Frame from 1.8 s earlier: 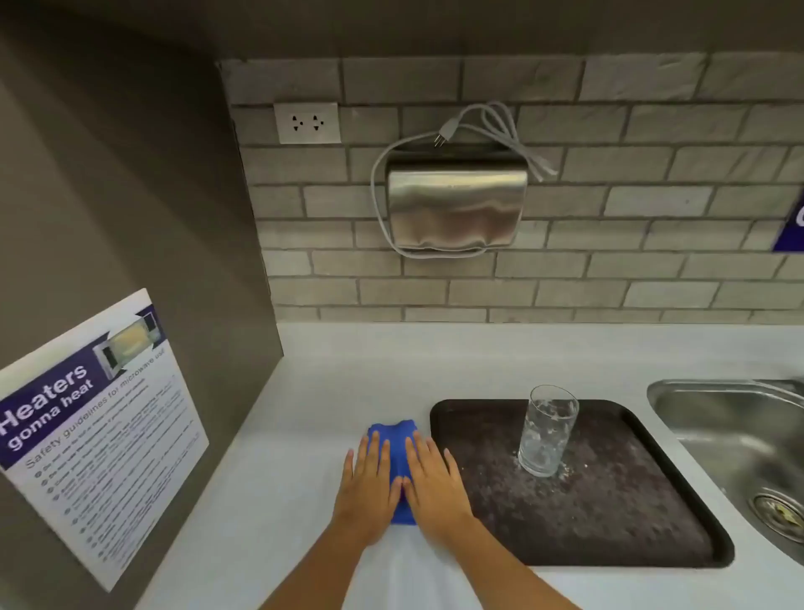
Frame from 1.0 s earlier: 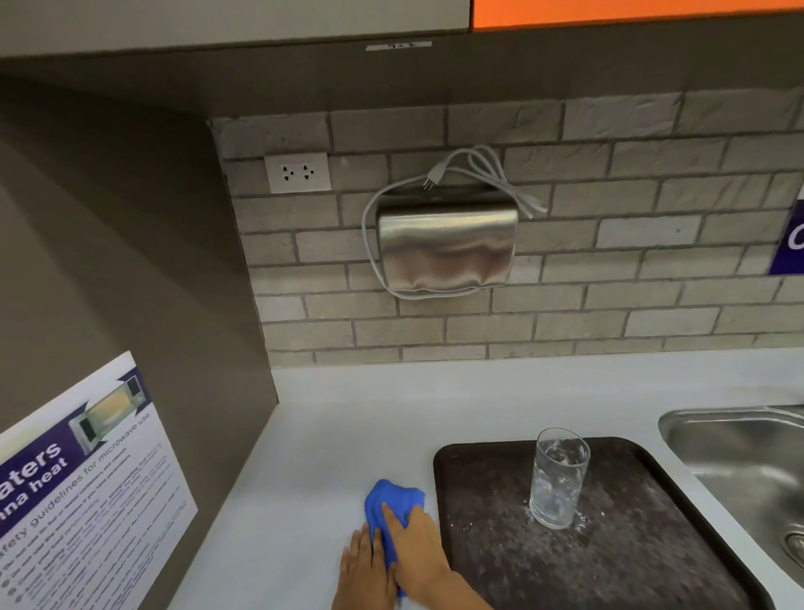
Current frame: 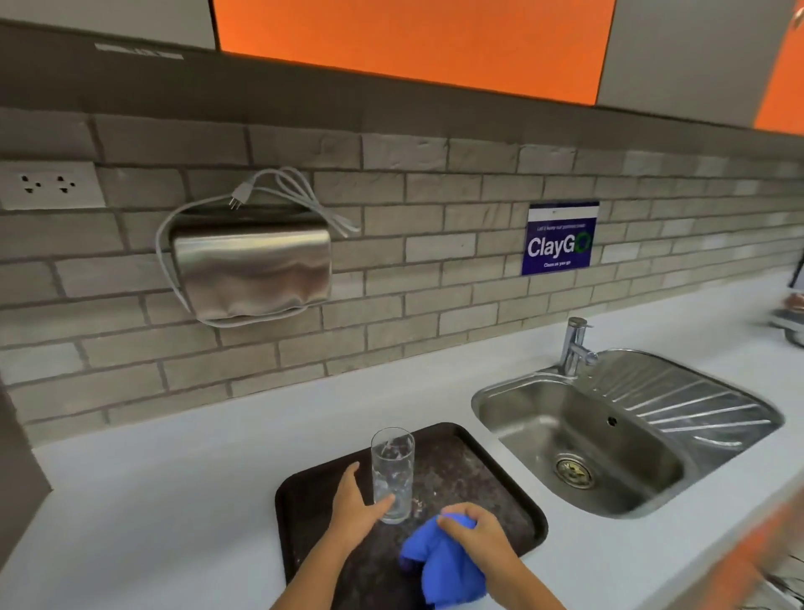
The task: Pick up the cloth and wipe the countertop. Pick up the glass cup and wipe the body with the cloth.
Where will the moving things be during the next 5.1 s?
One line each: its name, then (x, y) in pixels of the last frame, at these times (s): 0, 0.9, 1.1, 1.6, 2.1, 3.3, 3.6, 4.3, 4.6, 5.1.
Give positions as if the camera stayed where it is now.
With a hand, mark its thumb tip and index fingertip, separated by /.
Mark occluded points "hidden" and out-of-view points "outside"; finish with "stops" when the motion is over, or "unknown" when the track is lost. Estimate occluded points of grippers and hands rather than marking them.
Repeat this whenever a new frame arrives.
blue cloth: (443, 560) (405, 484) (395, 468) (402, 456) (390, 470) (379, 462) (360, 443) (369, 443) (383, 440) (383, 437)
clear drinking glass: (393, 475) (380, 473) (378, 467) (376, 461) (363, 459) (348, 454) (347, 452) (346, 450) (353, 438) (353, 439)
left hand: (394, 501)/(356, 465) (391, 466)/(398, 464) (389, 454)/(394, 450) (375, 438)/(375, 449) (361, 434)/(375, 436) (337, 426)/(348, 431) unknown
right hand: (440, 527)/(441, 525) (422, 472)/(399, 447) (392, 474)/(396, 432) (395, 446)/(388, 431) (382, 426)/(376, 407) (361, 430)/(354, 413) (344, 444)/(336, 422) (350, 435)/(342, 411) (369, 403)/(359, 392) (366, 405)/(357, 392)

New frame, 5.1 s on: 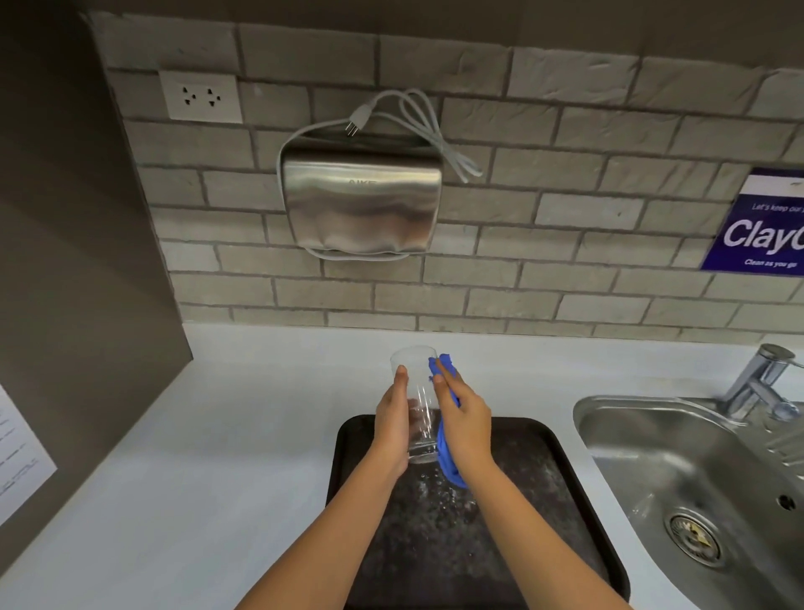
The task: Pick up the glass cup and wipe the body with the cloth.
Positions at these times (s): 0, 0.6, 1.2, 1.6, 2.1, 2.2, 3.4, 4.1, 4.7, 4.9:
blue cloth: (446, 418) (435, 401) (438, 399) (439, 445) (436, 439) (433, 435) (434, 424) (438, 425) (435, 442) (427, 431)
clear drinking glass: (418, 405) (415, 412) (416, 407) (415, 394) (414, 401) (409, 402) (410, 420) (411, 416) (412, 421) (402, 423)
left hand: (405, 370)/(422, 377) (416, 372)/(435, 377) (401, 371)/(431, 379) (399, 358)/(422, 365) (437, 379)/(397, 360) (428, 377)/(398, 365) (405, 387)/(424, 394) (402, 382)/(426, 404) (402, 382)/(405, 394) (403, 384)/(429, 401)
right hand: (436, 377)/(430, 359) (418, 384)/(410, 367) (424, 360)/(416, 347) (433, 383)/(416, 397) (445, 390)/(430, 381) (431, 394)/(429, 376) (415, 397)/(409, 380) (436, 370)/(424, 364) (434, 392)/(427, 377) (400, 409)/(396, 387)

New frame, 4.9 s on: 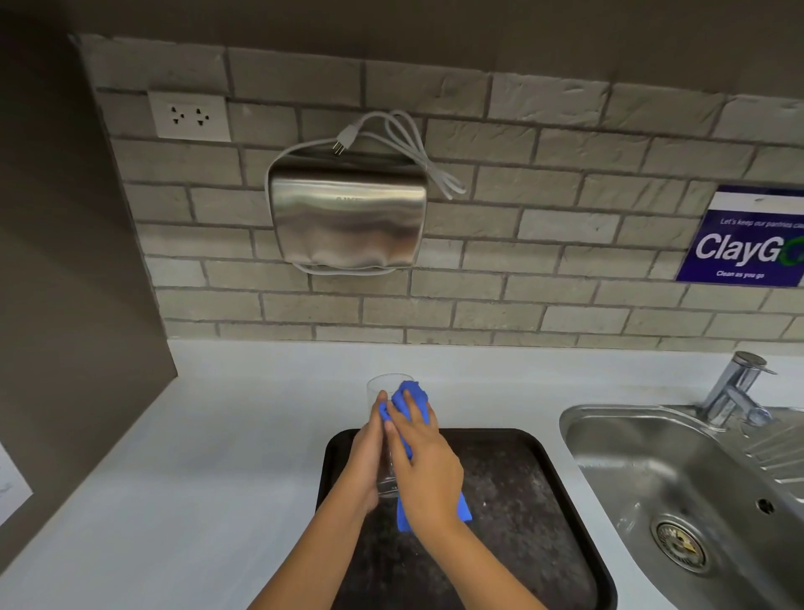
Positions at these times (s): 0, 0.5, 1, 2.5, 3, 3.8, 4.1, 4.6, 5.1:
blue cloth: (415, 443) (423, 440) (420, 442) (422, 430) (427, 427) (428, 443) (436, 434) (430, 429) (433, 444)
clear drinking glass: (389, 435) (396, 428) (395, 434) (398, 439) (402, 437) (406, 441) (411, 437) (409, 446) (401, 431)
left hand: (390, 397)/(416, 413) (381, 388)/(421, 407) (391, 397)/(418, 408) (394, 443)/(393, 435) (388, 395)/(408, 406) (411, 400)/(424, 415) (413, 397)/(427, 410) (436, 418)/(456, 419) (399, 391)/(432, 407)
right hand: (387, 422)/(383, 400) (417, 386)/(407, 375) (395, 418)/(390, 396) (395, 409)/(391, 385) (409, 396)/(400, 384) (418, 391)/(408, 377) (433, 382)/(416, 380) (412, 400)/(398, 386) (413, 420)/(406, 400)

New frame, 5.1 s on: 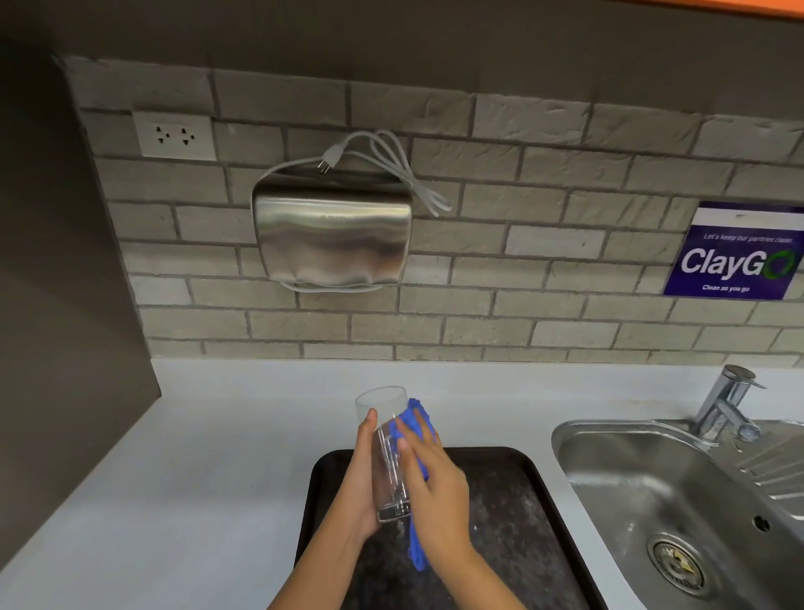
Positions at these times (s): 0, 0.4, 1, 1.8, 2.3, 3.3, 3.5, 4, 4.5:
blue cloth: (417, 469) (419, 489) (425, 485) (432, 467) (437, 453) (450, 464) (452, 497) (432, 498) (472, 514)
clear drinking glass: (387, 454) (386, 442) (394, 448) (403, 453) (406, 448) (410, 438) (420, 444) (406, 453) (429, 478)
left hand: (384, 412)/(419, 428) (370, 402)/(411, 414) (382, 405)/(410, 416) (402, 414)/(421, 426) (421, 478)/(417, 461) (398, 407)/(434, 420) (408, 413)/(438, 427) (413, 425)/(419, 445) (436, 464)/(431, 450)
right hand: (397, 444)/(389, 423) (411, 452)/(401, 431) (401, 453)/(395, 430) (421, 409)/(413, 397) (409, 423)/(401, 404) (428, 446)/(417, 429) (449, 440)/(434, 436) (417, 495)/(405, 472) (469, 472)/(465, 454)

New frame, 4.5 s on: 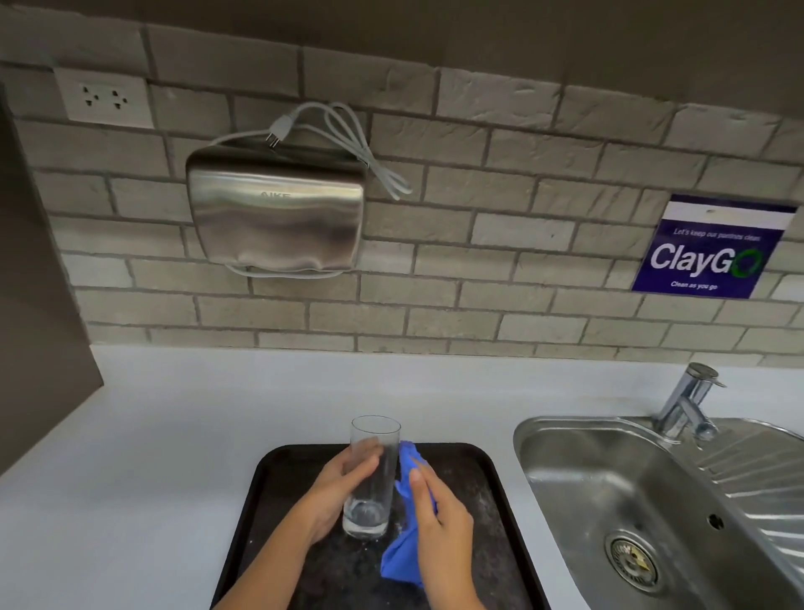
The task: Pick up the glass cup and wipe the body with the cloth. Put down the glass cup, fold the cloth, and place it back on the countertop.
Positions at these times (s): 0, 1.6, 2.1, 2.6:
blue cloth: (406, 518) (145, 587) (163, 566) (176, 550)
clear drinking glass: (371, 478) (344, 473) stops
left hand: (381, 462)/(381, 446) (148, 553)/(159, 523) (187, 519)/(195, 511) (162, 527)/(171, 489)
right hand: (408, 472)/(403, 454) (160, 531)/(202, 480) (227, 469)/(239, 472) (159, 579)/(189, 538)

